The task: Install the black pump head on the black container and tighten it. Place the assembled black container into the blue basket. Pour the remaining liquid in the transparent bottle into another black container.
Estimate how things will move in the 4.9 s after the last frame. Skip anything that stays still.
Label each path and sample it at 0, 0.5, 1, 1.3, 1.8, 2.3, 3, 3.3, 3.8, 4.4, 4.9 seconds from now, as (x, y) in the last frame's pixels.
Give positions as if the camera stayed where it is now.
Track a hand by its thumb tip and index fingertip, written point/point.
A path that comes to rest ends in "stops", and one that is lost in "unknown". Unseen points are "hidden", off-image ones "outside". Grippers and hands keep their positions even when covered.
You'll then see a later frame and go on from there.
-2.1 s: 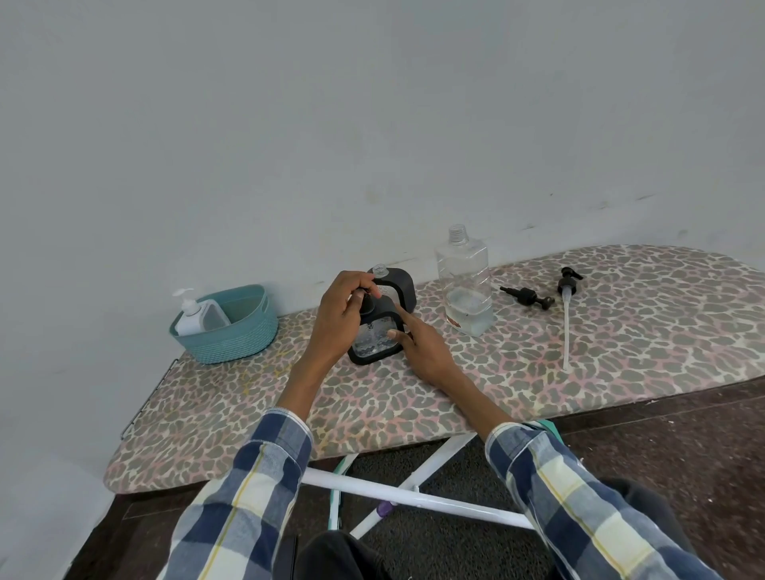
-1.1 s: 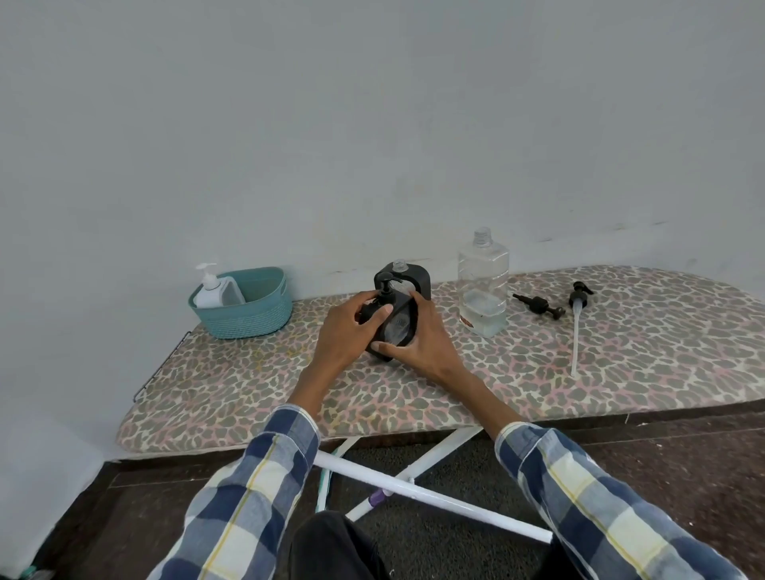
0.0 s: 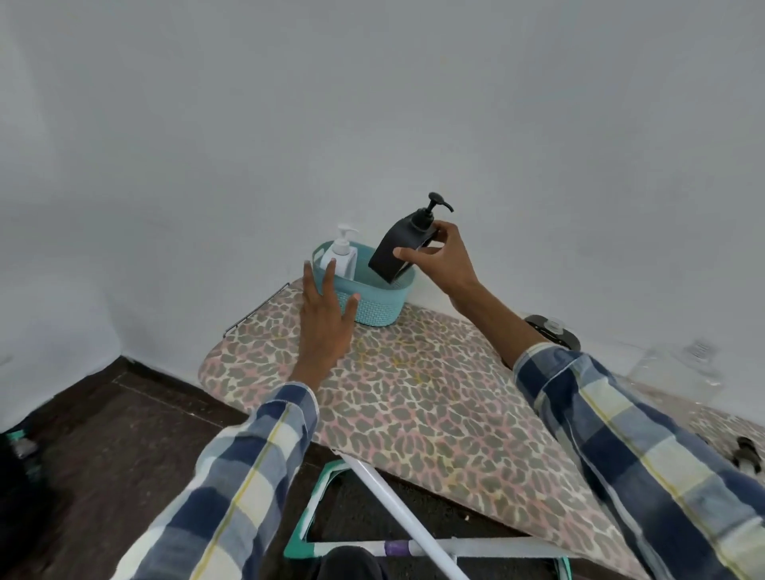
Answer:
black square pump dispenser: (402, 248) (362, 265) stops
black square dispenser container: (553, 334) (553, 334) (553, 334) (553, 334) (553, 334) (553, 334) (541, 348) (534, 341) (532, 343) (527, 371) (541, 380)
transparent plastic bottle: (673, 380) (673, 380) (673, 380) (673, 380) (673, 380) (673, 380) (663, 388) (657, 385) (657, 387) (627, 386) (616, 390)
left hand: (355, 294)/(333, 263) (353, 289)/(332, 263) (358, 294)/(339, 266) (357, 295)/(339, 268) (466, 354)/(463, 328) (636, 436)/(625, 405) (582, 380)/(528, 338) (584, 374)/(523, 332) (551, 364)/(532, 340) (527, 363)/(524, 329) (546, 367)/(541, 335)
right hand: (395, 252)/(427, 230) (359, 283)/(365, 269) (353, 282)/(366, 279) (380, 282)/(398, 260) (503, 364)/(497, 333) (707, 446)/(700, 434) (621, 411)/(663, 414) (623, 409)/(661, 415) (626, 411)/(664, 412) (625, 423)/(667, 398) (634, 439)/(661, 399)

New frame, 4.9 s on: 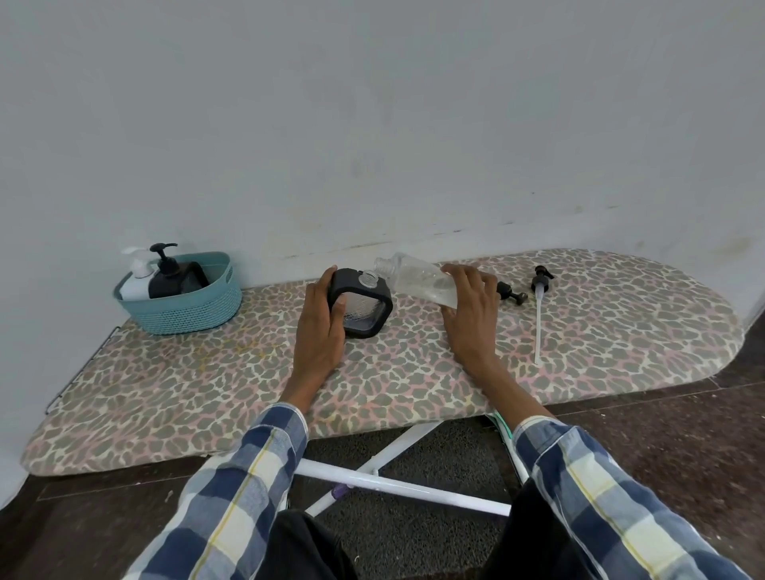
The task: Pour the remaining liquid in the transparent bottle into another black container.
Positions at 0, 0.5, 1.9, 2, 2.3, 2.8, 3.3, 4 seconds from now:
transparent plastic bottle: (422, 280) (422, 280) (427, 270) (427, 269) stops
right hand: (447, 312)/(448, 271) (456, 314)/(448, 273) (479, 292)/(448, 254) (480, 291)/(448, 252) (481, 289)/(449, 249) (483, 287)/(448, 247) stops

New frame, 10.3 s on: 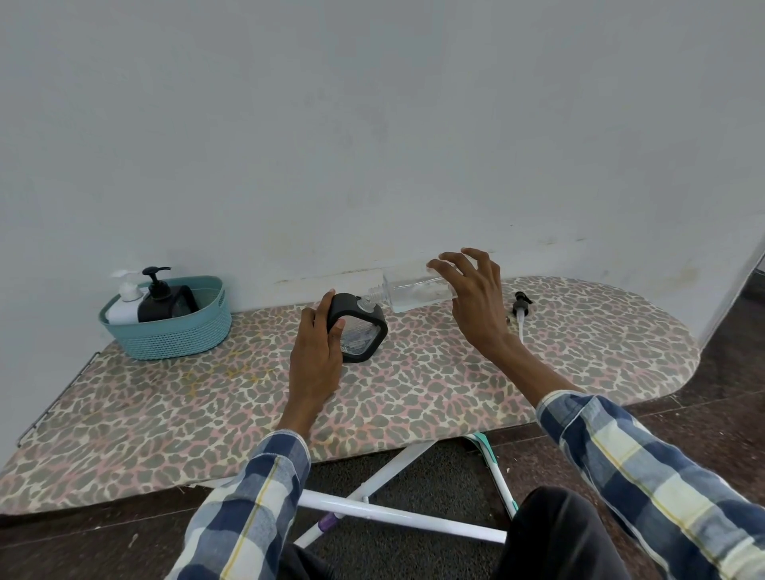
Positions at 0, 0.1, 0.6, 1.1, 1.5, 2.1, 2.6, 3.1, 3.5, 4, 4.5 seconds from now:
transparent plastic bottle: (420, 286) (420, 286) (419, 284) (419, 285) (418, 285) (417, 285) (417, 285) (417, 284) (416, 285) (415, 289) (419, 270)
left hand: (338, 319)/(327, 292) (337, 318)/(327, 292) (337, 319)/(326, 291) (336, 318)/(326, 292) (337, 319)/(327, 291) (337, 318)/(327, 292) (336, 319)/(326, 292) (336, 319)/(326, 291) (337, 318)/(327, 292) (333, 318)/(322, 295) (333, 321)/(323, 311)
right hand: (475, 302)/(438, 267) (476, 302)/(437, 267) (472, 302)/(436, 266) (474, 301)/(436, 266) (473, 300)/(436, 265) (473, 299)/(436, 265) (471, 298)/(435, 264) (474, 298)/(437, 264) (476, 296)/(437, 263) (460, 312)/(431, 275) (400, 308)/(424, 291)

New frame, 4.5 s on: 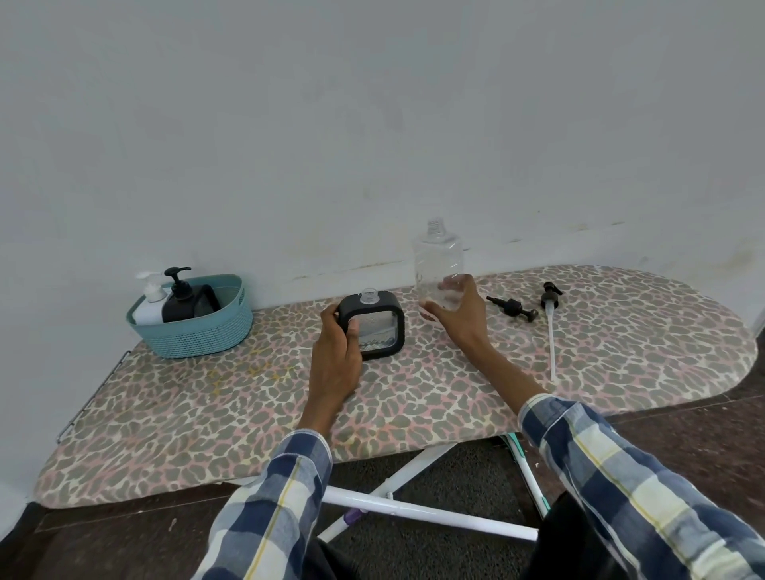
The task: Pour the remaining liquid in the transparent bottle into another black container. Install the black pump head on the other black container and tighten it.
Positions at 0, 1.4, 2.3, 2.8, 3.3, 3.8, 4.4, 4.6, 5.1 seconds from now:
black pump head: (512, 307) (512, 305) (437, 292) (437, 284) (387, 280) (371, 292) stops
right hand: (420, 303)/(446, 285) (500, 311)/(511, 294) (425, 294)/(426, 281) (426, 286)/(427, 278) (382, 290)/(384, 269) (370, 309)/(396, 297) (381, 301)/(386, 293) (376, 306)/(391, 297) (370, 306)/(388, 296)

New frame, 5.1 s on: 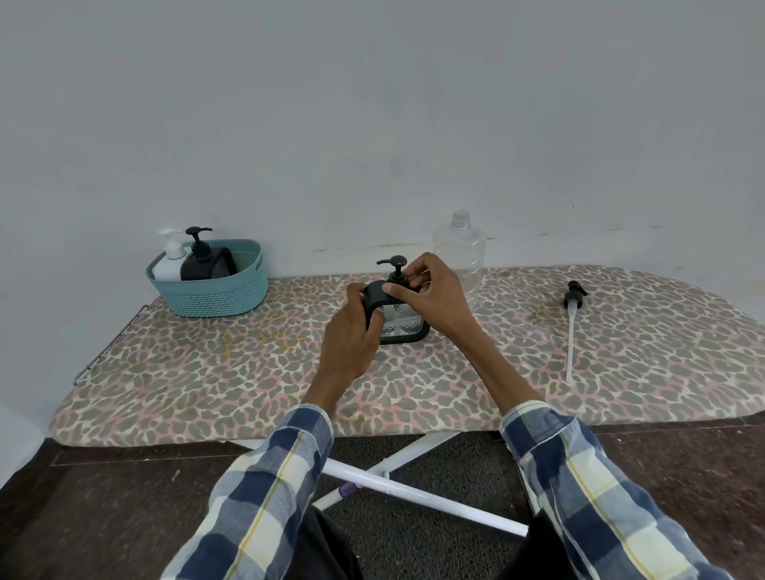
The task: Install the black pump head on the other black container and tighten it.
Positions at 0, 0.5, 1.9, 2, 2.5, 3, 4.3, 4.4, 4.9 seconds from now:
black square dispenser container: (397, 313) (395, 313) (394, 313) (394, 313) (393, 312) (389, 312) (379, 305) (365, 304) (267, 254)
black pump head: (397, 271) (398, 269) (399, 271) (399, 271) (400, 272) (398, 274) (383, 270) (368, 270) (265, 214)
left hand: (376, 307)/(367, 294) (374, 307)/(367, 296) (375, 307)/(364, 295) (382, 306)/(365, 292) (391, 311)/(365, 294) (392, 310)/(364, 296) (381, 319)/(351, 307) (374, 320)/(337, 309) (251, 282)/(209, 275)
right hand: (388, 284)/(407, 276) (391, 281)/(401, 272) (389, 282)/(404, 276) (390, 283)/(398, 277) (388, 285)/(401, 276) (391, 286)/(409, 269) (357, 313)/(397, 279) (345, 314)/(382, 275) (248, 263)/(286, 220)

